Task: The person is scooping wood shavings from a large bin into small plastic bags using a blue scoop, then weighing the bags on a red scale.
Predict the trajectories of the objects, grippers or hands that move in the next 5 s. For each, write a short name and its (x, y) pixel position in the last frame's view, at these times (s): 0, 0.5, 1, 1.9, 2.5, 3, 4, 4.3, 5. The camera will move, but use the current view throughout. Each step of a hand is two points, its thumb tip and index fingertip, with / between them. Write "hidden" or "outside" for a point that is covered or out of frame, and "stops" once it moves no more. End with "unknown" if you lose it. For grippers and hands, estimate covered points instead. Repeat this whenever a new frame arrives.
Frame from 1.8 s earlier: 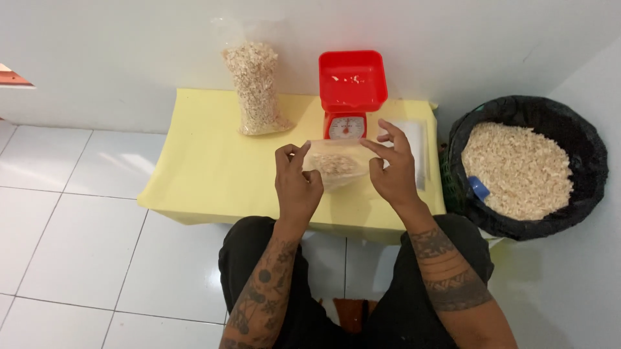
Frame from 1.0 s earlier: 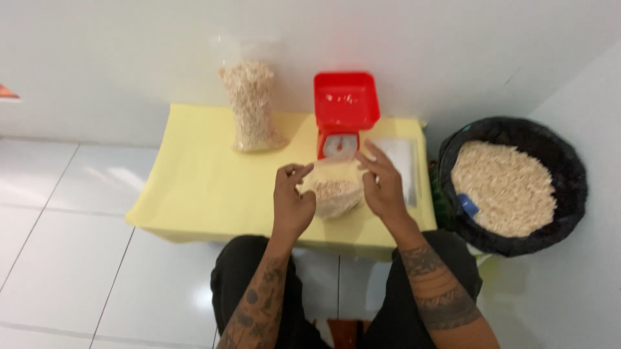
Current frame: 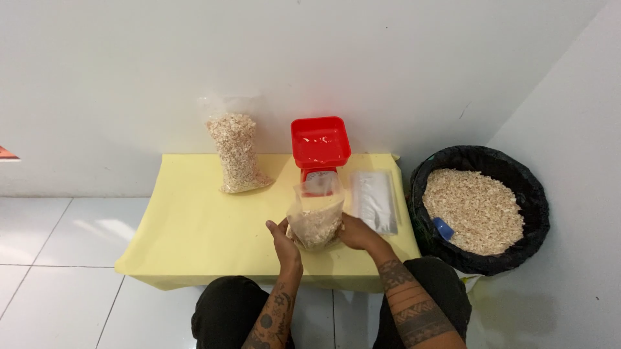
partly filled clear plastic bag of shavings: (315, 222) (310, 223) (318, 167) (319, 124) stops
left hand: (266, 220)/(292, 213) (283, 233)/(275, 229) (276, 187)/(289, 170) (297, 124)/(287, 119) (256, 154)/(260, 150) (266, 208)/(270, 211) (277, 216)/(279, 215) (275, 217)/(277, 216) (275, 212)/(274, 210)
right hand: (336, 231)/(335, 218) (337, 230)/(335, 218) (347, 185)/(347, 177) (337, 149)/(333, 135) (366, 149)/(369, 147) (369, 181)/(368, 181) (368, 193)/(371, 195) (367, 194)/(370, 196) (374, 196)/(377, 198)

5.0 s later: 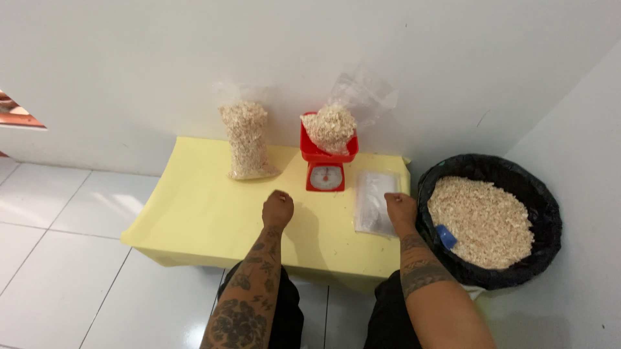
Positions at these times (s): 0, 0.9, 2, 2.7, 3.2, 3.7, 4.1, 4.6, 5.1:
partly filled clear plastic bag of shavings: (334, 123) (334, 123) (344, 111) (335, 186) (337, 193) (339, 199) (341, 200) (333, 180) (339, 179)
left hand: (286, 199)/(285, 198) (331, 150)/(318, 140) (329, 150)/(333, 128) (314, 176)/(298, 139) (318, 182)/(319, 180) (329, 174)/(324, 172) (325, 189)/(325, 170) (319, 192)/(312, 155) (329, 167)/(323, 149)
right hand: (386, 195)/(389, 198) (356, 150)/(368, 135) (356, 144)/(354, 132) (362, 191)/(360, 189) (369, 193)/(370, 170) (357, 185)/(358, 162) (359, 185)/(359, 164) (344, 189)/(352, 160) (361, 164)/(363, 156)

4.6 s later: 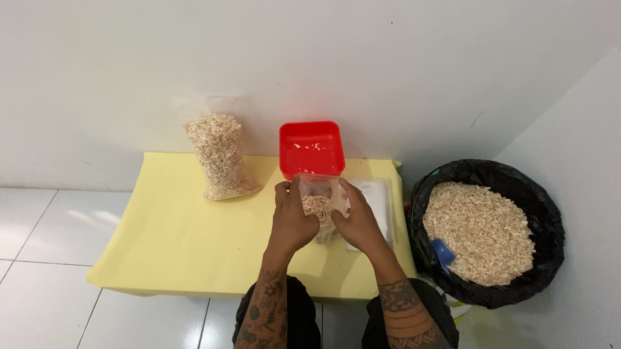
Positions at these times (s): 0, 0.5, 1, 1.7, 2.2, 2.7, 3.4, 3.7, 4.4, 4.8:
blue plastic scoop: (442, 253) (442, 253) (442, 253) (435, 239) (445, 228) (464, 201) (439, 219) (451, 211) (466, 198) (434, 188)
left hand: (309, 222)/(297, 180) (317, 195)/(309, 177) (373, 226)/(377, 212) (375, 249)/(381, 240) (391, 260)/(393, 250) (420, 247)/(405, 220) (424, 248)/(406, 218) (422, 246)/(405, 218) (432, 254)/(421, 224) (401, 242)/(407, 230)
right hand: (335, 216)/(341, 181) (352, 189)/(353, 179) (409, 200)/(392, 202) (429, 257)/(426, 242) (465, 241)/(457, 236) (468, 219)/(464, 208) (449, 220)/(447, 230) (468, 222)/(459, 220) (481, 203)/(478, 205) (455, 205)/(448, 198)

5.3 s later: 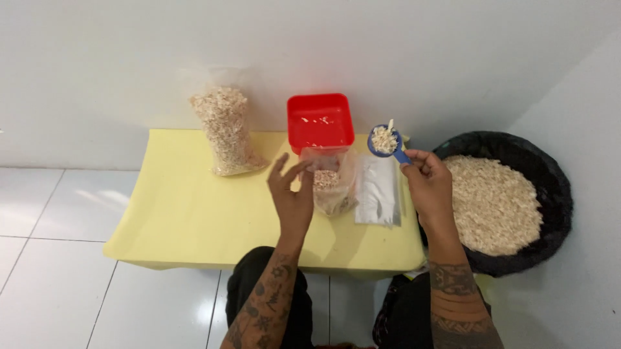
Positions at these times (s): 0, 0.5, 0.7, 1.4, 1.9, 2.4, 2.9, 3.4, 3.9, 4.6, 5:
partly filled clear plastic bag of shavings: (329, 181) (330, 196) (330, 195) (331, 197) (329, 191) (332, 191) (328, 189) (325, 184) stops
blue plastic scoop: (388, 143) (335, 173) (335, 173) (323, 185) (341, 185) (333, 174) (338, 160) (448, 162) (497, 214) (455, 210) (459, 211)
left hand: (311, 174)/(309, 164) (316, 191)/(313, 160) (316, 197)/(305, 160) (318, 198)/(304, 164) (317, 202)/(302, 163) (325, 199)/(307, 166) (325, 184)/(309, 170) (407, 232)/(406, 216) (420, 258)/(440, 238) stops
right hand: (406, 167)/(406, 155) (357, 180)/(352, 173) (356, 182)/(350, 173) (341, 190)/(336, 188) (350, 185)/(350, 182) (345, 184)/(345, 181) (358, 166)/(361, 161) (495, 161)/(484, 159) (503, 208)/(504, 207) (467, 215)/(464, 208) (476, 219)/(479, 206)

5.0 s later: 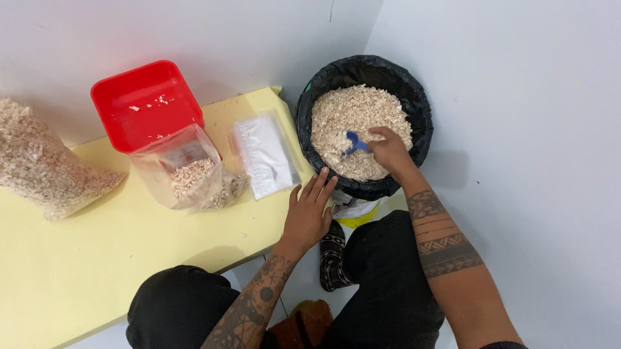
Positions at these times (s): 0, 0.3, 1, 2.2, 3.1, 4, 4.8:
partly filled clear plastic bag of shavings: (191, 174) (191, 174) (191, 174) (206, 188) (208, 186) (210, 190) (189, 190)
blue plastic scoop: (353, 143) (370, 131) (373, 110) (200, 166) (188, 182) (189, 182) (203, 154)
left hand: (327, 207)/(337, 177) (327, 208)/(337, 176) (325, 212)/(331, 173) (186, 207)/(154, 158) (201, 205)/(172, 156) (202, 205)/(175, 156) (189, 187)/(154, 163)
right hand: (368, 146)/(369, 131) (391, 139)/(385, 132) (394, 129)/(393, 118) (228, 173)/(213, 163) (196, 190)/(188, 184) (195, 190)/(191, 185) (227, 140)/(224, 136)

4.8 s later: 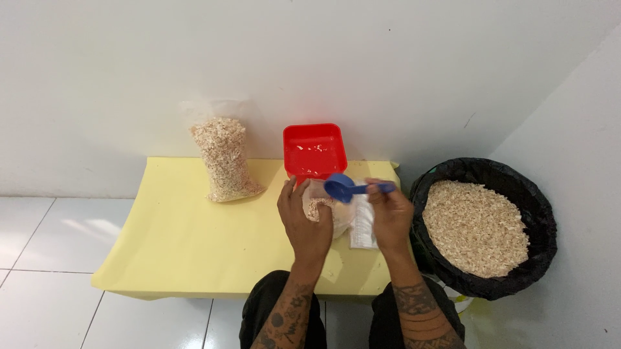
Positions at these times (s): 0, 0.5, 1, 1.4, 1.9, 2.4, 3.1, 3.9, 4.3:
partly filled clear plastic bag of shavings: (326, 209) (325, 236) stops
blue plastic scoop: (346, 188) (423, 183) (449, 213) (447, 226) (449, 231) (442, 219) (437, 225) (452, 216) (454, 216)
left hand: (321, 208)/(310, 182) (389, 238)/(388, 220) (417, 239)/(405, 221) (414, 236)/(405, 221) (417, 241)/(412, 217) (416, 250)/(412, 224) (417, 250)/(412, 225) (419, 248)/(414, 223) (418, 245)/(413, 221)
right hand: (369, 184)/(366, 181) (469, 186)/(456, 183) (477, 217)/(475, 215) (464, 230)/(466, 226) (455, 240)/(457, 234) (444, 235)/(450, 230) (441, 233)/(445, 240) (468, 228)/(464, 225) (470, 230)/(469, 227)

